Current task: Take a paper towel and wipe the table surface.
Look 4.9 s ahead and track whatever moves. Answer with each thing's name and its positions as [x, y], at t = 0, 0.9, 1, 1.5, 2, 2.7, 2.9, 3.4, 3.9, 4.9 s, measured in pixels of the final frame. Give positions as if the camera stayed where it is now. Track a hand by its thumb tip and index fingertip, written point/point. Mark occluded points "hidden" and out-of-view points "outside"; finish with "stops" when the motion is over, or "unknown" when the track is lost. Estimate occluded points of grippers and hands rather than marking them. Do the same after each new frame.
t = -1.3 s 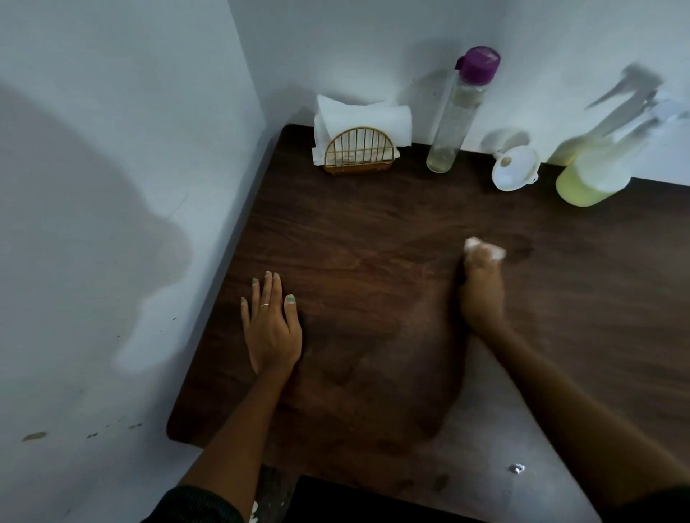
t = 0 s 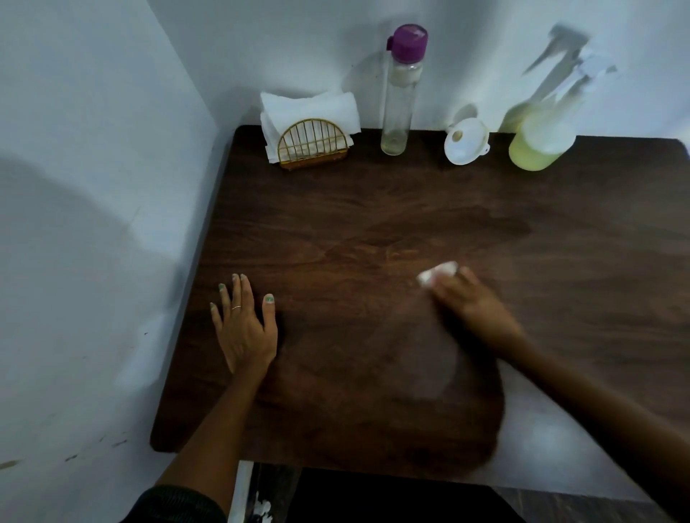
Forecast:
folded white paper towel: [438, 274] [540, 258] [581, 264] [408, 348] [491, 309] [416, 341] [418, 344] [413, 338] [403, 337] [494, 228]
left hand: [266, 297]/[240, 278] [268, 297]/[241, 280] [269, 297]/[240, 279] [309, 304]/[274, 277] [308, 304]/[274, 277] [378, 313]/[395, 315] [402, 334]/[406, 330] [413, 334]/[417, 328] [408, 336]/[412, 328] [307, 335]/[288, 319]
right hand: [448, 302]/[430, 275] [532, 293]/[529, 258] [564, 293]/[570, 267] [425, 377]/[403, 353] [480, 336]/[476, 310] [425, 346]/[408, 325] [422, 341]/[409, 329] [420, 336]/[422, 331] [428, 345]/[420, 318] [502, 236]/[493, 227]

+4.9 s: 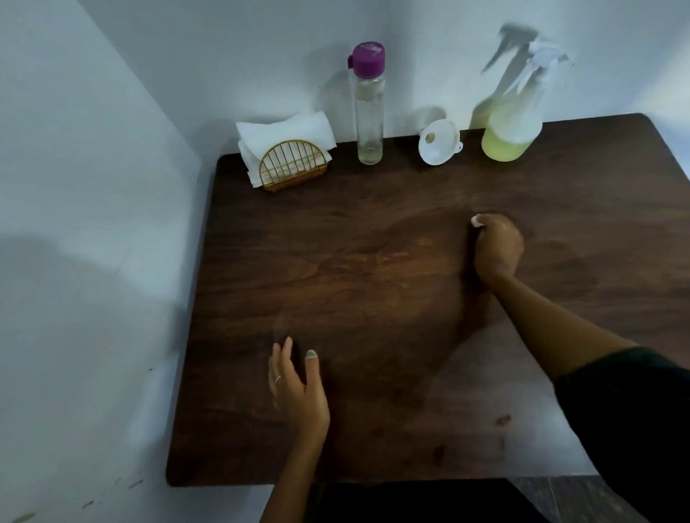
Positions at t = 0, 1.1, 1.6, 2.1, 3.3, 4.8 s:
folded white paper towel: [478, 221] [337, 296] [504, 200] [390, 364] [475, 319] outside
left hand: [309, 350]/[289, 336] [299, 346]/[276, 328] [335, 339]/[307, 323] [378, 340]/[340, 320] [394, 383]/[359, 362] outside
right hand: [487, 227]/[478, 220] [353, 312]/[340, 291] [515, 225]/[501, 196] [427, 377]/[407, 374] [492, 333]/[480, 313] outside

